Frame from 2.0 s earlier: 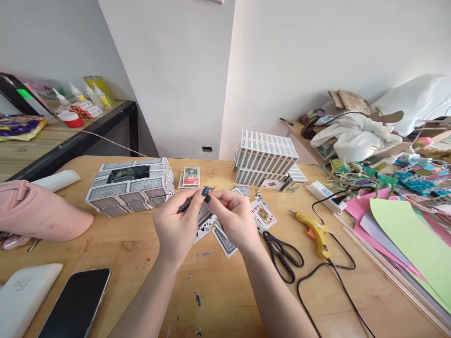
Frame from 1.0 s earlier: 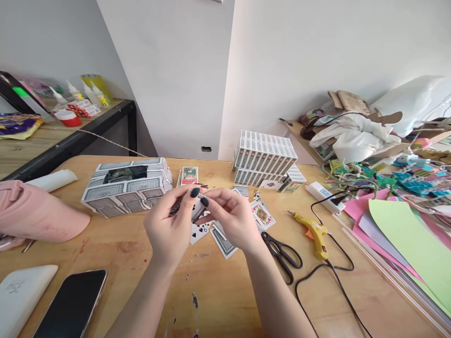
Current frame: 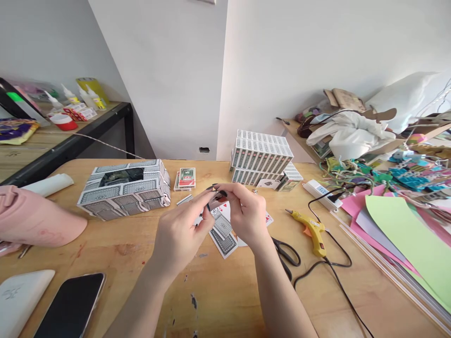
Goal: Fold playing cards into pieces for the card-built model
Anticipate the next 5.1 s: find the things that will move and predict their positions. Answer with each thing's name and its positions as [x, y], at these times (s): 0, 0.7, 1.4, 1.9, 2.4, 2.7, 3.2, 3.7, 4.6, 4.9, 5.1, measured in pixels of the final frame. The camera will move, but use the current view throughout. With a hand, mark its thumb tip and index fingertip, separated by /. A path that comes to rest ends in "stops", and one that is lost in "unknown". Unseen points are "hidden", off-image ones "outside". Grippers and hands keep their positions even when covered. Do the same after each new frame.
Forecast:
folded five of spades playing card: [215, 200] [208, 198] [205, 202] [208, 204] [210, 196] [212, 193] [208, 194] stops
left hand: [204, 209]/[218, 193] [193, 201]/[201, 186] [194, 198]/[205, 188] [201, 198]/[208, 188] [195, 196]/[200, 187] [193, 195]/[198, 187] [187, 192]/[189, 189] [207, 202]/[209, 192] [208, 207]/[210, 184] stops
right hand: [231, 195]/[216, 190] [217, 196]/[217, 186] [209, 209]/[212, 208] [209, 203]/[202, 197] [215, 188]/[204, 194] [219, 183]/[209, 192] [216, 192]/[208, 198] [216, 188]/[208, 188] [213, 193]/[208, 189] [213, 194]/[210, 190] [210, 195]/[209, 194]

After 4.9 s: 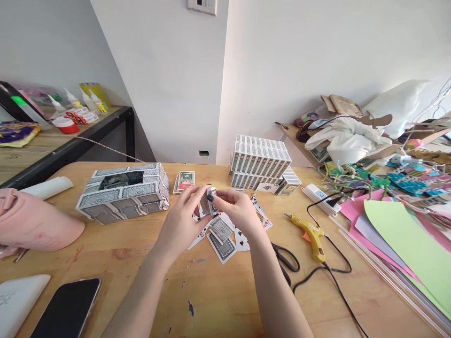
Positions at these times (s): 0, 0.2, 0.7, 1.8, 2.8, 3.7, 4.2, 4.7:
folded five of spades playing card: [208, 201] [207, 202] [206, 203] [210, 206] [207, 200] [198, 198] stops
left hand: [207, 212]/[211, 187] [205, 212]/[210, 187] [201, 213]/[205, 192] [201, 204]/[212, 198] [214, 215]/[205, 187] [197, 208]/[199, 187] [196, 209]/[198, 190] [203, 207]/[197, 185]
right hand: [211, 199]/[209, 195] [209, 199]/[207, 199] [200, 201]/[205, 197] [201, 219]/[208, 181] [210, 212]/[216, 171] [206, 203]/[199, 202] [206, 206]/[197, 205] [209, 198]/[204, 198]

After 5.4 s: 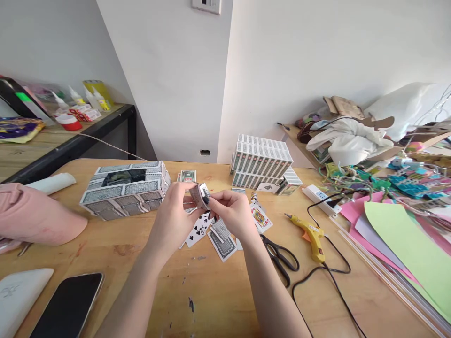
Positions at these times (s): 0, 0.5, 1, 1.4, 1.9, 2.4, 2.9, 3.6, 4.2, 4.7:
folded five of spades playing card: [200, 196] [202, 195] [202, 198] [206, 206] [202, 207] [208, 221] [219, 232] [204, 227] [208, 222] [215, 226]
nine of spades playing card: [197, 234] [197, 234] [197, 234] [197, 234] [197, 234] [197, 234] [197, 234] [197, 234] [195, 230] [217, 224]
left hand: [205, 205]/[197, 188] [202, 205]/[197, 187] [204, 207]/[204, 186] [203, 197]/[202, 204] [200, 199]/[191, 223] [204, 208]/[204, 226] [211, 237]/[206, 254] [195, 228]/[196, 248] [184, 234]/[177, 227] [206, 222]/[207, 231]
right hand: [207, 200]/[206, 204] [208, 202]/[201, 195] [213, 204]/[204, 201] [212, 190]/[213, 206] [208, 196]/[209, 212] [216, 204]/[216, 224] [228, 218]/[226, 236] [221, 221]/[215, 231] [217, 222]/[213, 234] [219, 219]/[225, 231]

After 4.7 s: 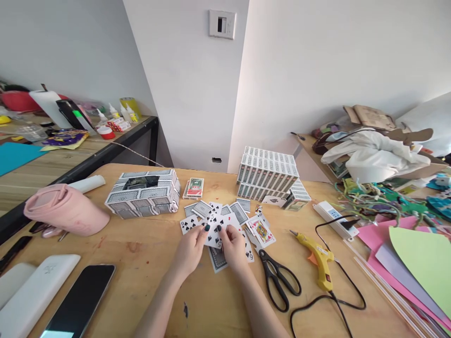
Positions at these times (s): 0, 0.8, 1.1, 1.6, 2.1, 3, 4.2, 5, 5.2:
folded five of spades playing card: [216, 235] [220, 231] [220, 230] [228, 222] stops
nine of spades playing card: [212, 235] [219, 223] [218, 224] [218, 221] [216, 228] stops
left hand: [207, 230]/[208, 238] [207, 219]/[209, 223] [214, 225]/[214, 220] [218, 228]/[209, 217] [213, 224]/[214, 222] [213, 226]/[215, 222] [212, 226]/[215, 224] [209, 224]/[215, 222] [208, 228]/[211, 224]
right hand: [220, 228]/[225, 241] [230, 223]/[226, 232] [225, 225]/[226, 231] [226, 227]/[228, 223] [226, 227]/[223, 229] [225, 228]/[223, 234] [224, 228]/[224, 235] stops

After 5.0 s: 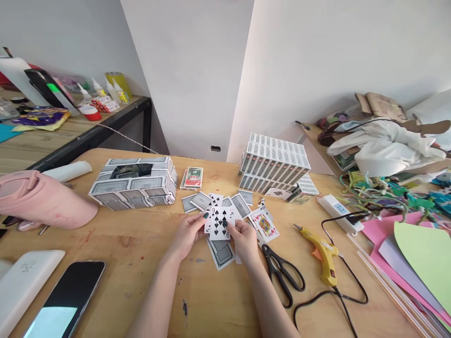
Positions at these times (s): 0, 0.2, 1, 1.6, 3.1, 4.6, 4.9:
folded five of spades playing card: [229, 218] [230, 219] [228, 220] [226, 220] [229, 217] [221, 229] [222, 227]
nine of spades playing card: [220, 224] [220, 225] [219, 226] [218, 229] [220, 225] [217, 242] [218, 242]
left hand: [210, 218]/[215, 216] [208, 223]/[211, 218] [217, 224]/[217, 219] [211, 217]/[208, 227] [216, 223]/[214, 229] [218, 222]/[218, 221] [218, 224]/[215, 229]
right hand: [226, 222]/[225, 228] [227, 223]/[227, 231] [225, 225]/[230, 235] [221, 226]/[228, 237] [226, 223]/[229, 231] [221, 227]/[219, 229] [222, 228]/[220, 233]

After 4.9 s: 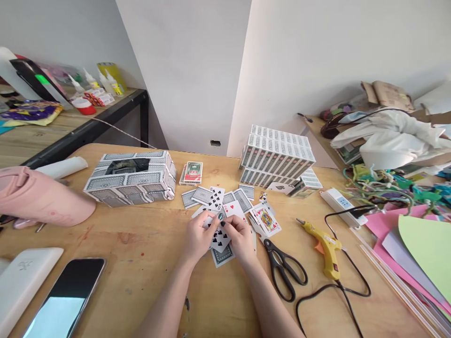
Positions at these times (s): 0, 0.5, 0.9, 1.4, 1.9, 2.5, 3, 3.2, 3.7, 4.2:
right hand: [223, 223]/[221, 228] [222, 228]/[217, 224] [222, 223]/[219, 221] [222, 224]/[221, 224] [220, 224]/[223, 229] [224, 221]/[225, 224] [222, 224]/[223, 226] [223, 222]/[224, 225] [227, 220]/[228, 222] [228, 218]/[229, 221]

